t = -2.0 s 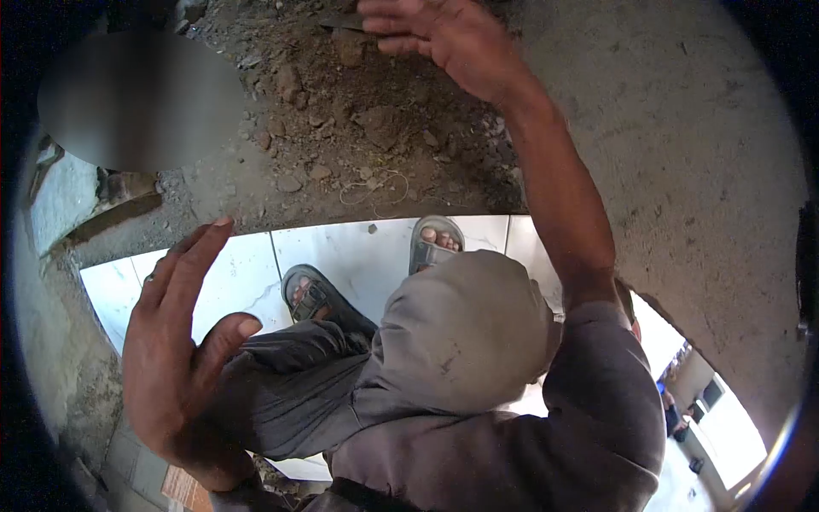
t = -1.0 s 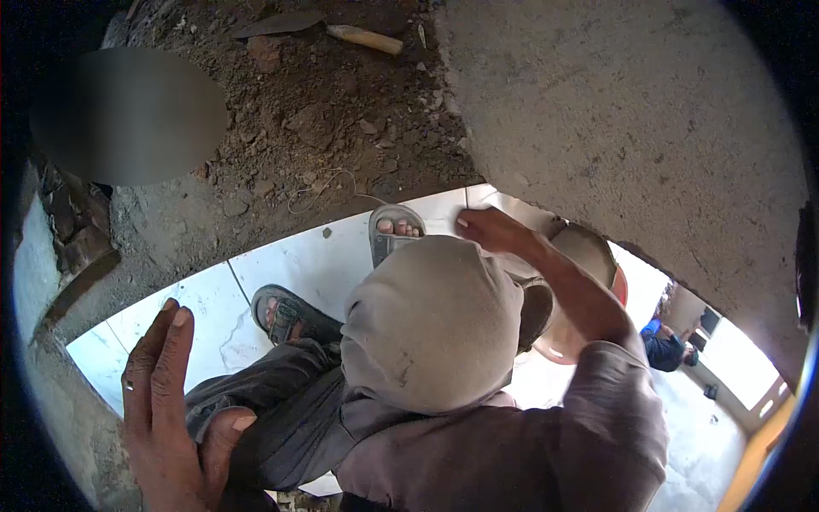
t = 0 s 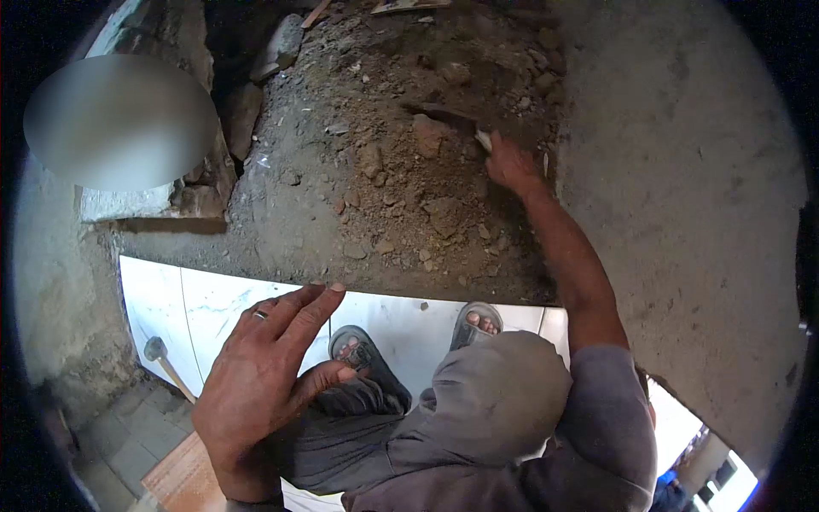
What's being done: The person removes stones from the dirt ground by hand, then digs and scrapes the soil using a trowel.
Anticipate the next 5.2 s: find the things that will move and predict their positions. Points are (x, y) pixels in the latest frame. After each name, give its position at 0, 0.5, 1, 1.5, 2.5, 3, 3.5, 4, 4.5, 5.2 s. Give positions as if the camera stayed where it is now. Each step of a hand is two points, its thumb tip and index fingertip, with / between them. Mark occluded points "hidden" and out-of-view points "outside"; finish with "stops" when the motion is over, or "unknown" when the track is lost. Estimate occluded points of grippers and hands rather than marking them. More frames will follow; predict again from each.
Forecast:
trowel with wooden handle: (463, 125) (471, 94) (475, 183) (439, 130) (354, 125) (430, 140) (477, 207) (353, 272) (476, 260) (536, 244)
left hand: (351, 378)/(330, 289) (369, 362)/(354, 281) (336, 353)/(316, 264) (364, 368)/(336, 274) (367, 379)/(359, 293) (383, 415)/(392, 334) (394, 434)/(411, 361) (403, 444)/(426, 370) (395, 441)/(418, 358) (405, 446)/(415, 361)
right hand: (492, 158)/(495, 133) (487, 137)/(497, 114) (506, 215)/(498, 187) (471, 160)/(469, 140) (413, 144)/(394, 123) (482, 155)/(459, 134) (519, 229)/(498, 207) (367, 303)/(378, 307) (478, 290)/(475, 301) (536, 263)/(535, 271)

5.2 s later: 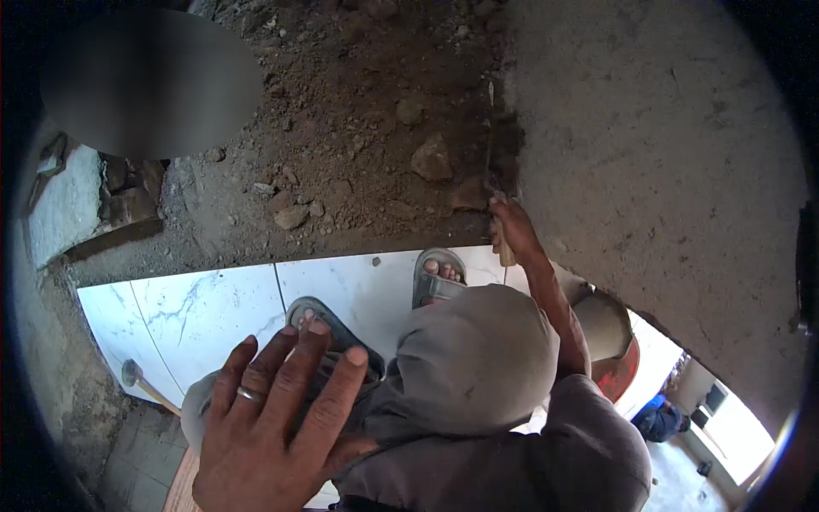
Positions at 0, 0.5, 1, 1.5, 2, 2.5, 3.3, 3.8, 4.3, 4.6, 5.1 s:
trowel with wooden handle: (490, 177) (398, 167) (394, 104) (465, 116) (501, 70) (496, 126) (455, 91) (429, 86) (407, 12) (434, 87) outside
left hand: (366, 449)/(350, 349) (377, 437)/(368, 336) (353, 401)/(329, 302) (303, 428)/(271, 331) (348, 398)/(318, 295) (343, 423)/(333, 327) (333, 444)/(323, 353) (341, 417)/(311, 316) (348, 442)/(314, 336) (333, 462)/(294, 360) (333, 442)/(303, 342)
right hand: (492, 198)/(493, 207) (417, 194)/(423, 182) (402, 110)/(410, 109) (463, 127)/(452, 140) (489, 109)/(501, 98) (489, 161)/(502, 146) (462, 112)/(472, 111) (440, 71)/(449, 79) (391, 25)/(423, 9) (452, 76)/(461, 69) outside

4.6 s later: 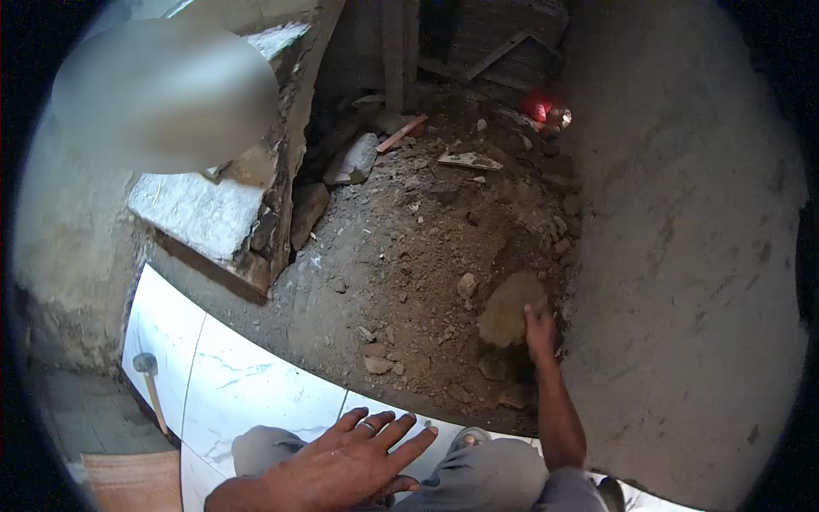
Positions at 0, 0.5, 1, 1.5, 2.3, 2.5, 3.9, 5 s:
trowel with wooden handle: (514, 311) (481, 175) (527, 308) (524, 309) (405, 295) (477, 285) (445, 224) (446, 244)
left hand: (426, 485)/(433, 428) (426, 478)/(436, 423) (420, 483)/(431, 427) (438, 477)/(452, 421) (431, 456)/(440, 405) (425, 463)/(435, 412) (387, 472)/(410, 435) (232, 262)/(224, 230)
right hand: (528, 306)/(535, 300) (507, 168)/(495, 164) (518, 326)/(532, 305) (521, 335)/(535, 316) (413, 317)/(421, 308) (469, 310)/(471, 300) (447, 255)/(455, 237) (447, 273)/(460, 259)

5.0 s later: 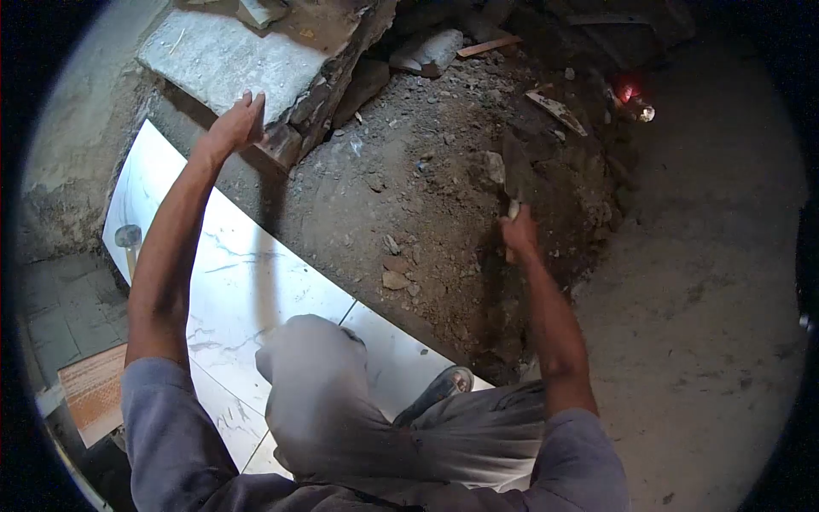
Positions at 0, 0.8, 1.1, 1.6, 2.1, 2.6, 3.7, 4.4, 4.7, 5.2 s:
trowel with wooden handle: (512, 189) (446, 137) (504, 204) (460, 164) (400, 119) (512, 162) (475, 141) (460, 171) (485, 96) (451, 180)
light grey angular stone: (495, 166) (383, 121) (359, 99) (359, 99) (369, 100) (392, 91) stops
right hand: (502, 219)/(518, 208) (430, 168)/(449, 161) (480, 225)/(495, 223) (444, 193)/(460, 188) (412, 143)/(423, 134) (494, 180)/(509, 180) (472, 165)/(488, 159) (461, 158)/(460, 166) (483, 96)/(477, 107) (431, 203)/(449, 197)

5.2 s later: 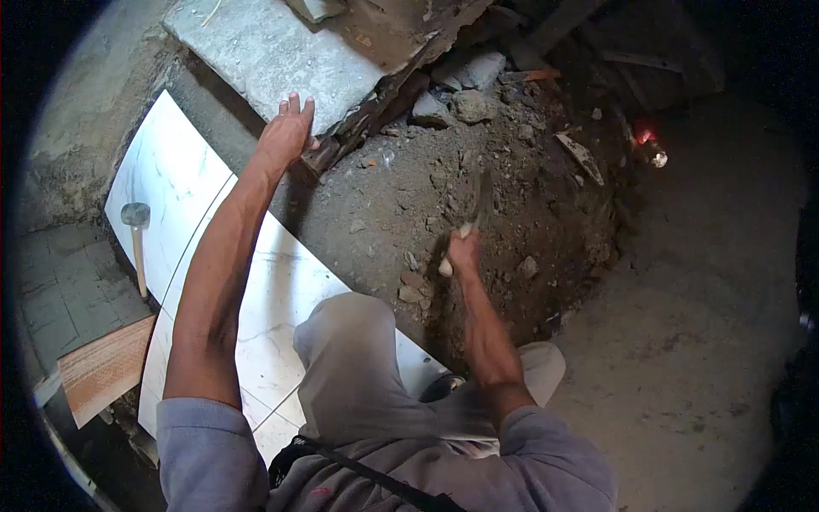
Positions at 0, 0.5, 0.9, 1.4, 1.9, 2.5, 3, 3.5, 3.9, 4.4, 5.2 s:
trowel with wooden handle: (477, 211) (468, 194) (483, 234) (495, 210) (401, 229) (496, 179) (568, 232) (543, 236) (549, 256) (570, 246) (487, 203)
right hand: (456, 231)/(471, 226) (459, 210)/(471, 201) (470, 247)/(464, 247) (473, 220)/(474, 224) (426, 251)/(438, 243) (486, 206)/(493, 206) (558, 247)/(561, 252) (517, 250)/(523, 256) (538, 264)/(548, 267) (554, 260)/(565, 259) (479, 231)/(493, 217)

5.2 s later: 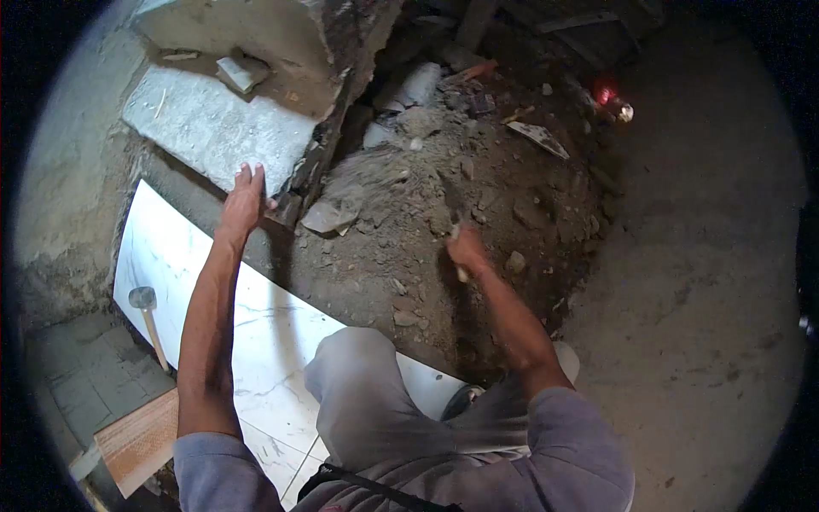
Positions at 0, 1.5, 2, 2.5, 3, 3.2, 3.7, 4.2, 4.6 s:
trowel with wooden handle: (453, 211) (394, 199) (459, 105) (406, 219) (389, 220) (400, 233) (378, 267) (343, 265) (427, 283)
left hand: (269, 203)/(258, 165) (271, 203)/(256, 166) (270, 202)/(257, 164) (270, 202)/(258, 165) (270, 201)/(258, 164) (271, 200)/(258, 164) (270, 197)/(259, 164) (272, 192)/(258, 164) (268, 199)/(259, 182)
right hand: (452, 241)/(463, 223) (401, 235)/(414, 226) (454, 136)/(468, 134) (402, 255)/(416, 242) (394, 258)/(406, 250) (397, 266)/(410, 255) (392, 300)/(401, 290) (366, 287)/(374, 275) (453, 306)/(458, 294)

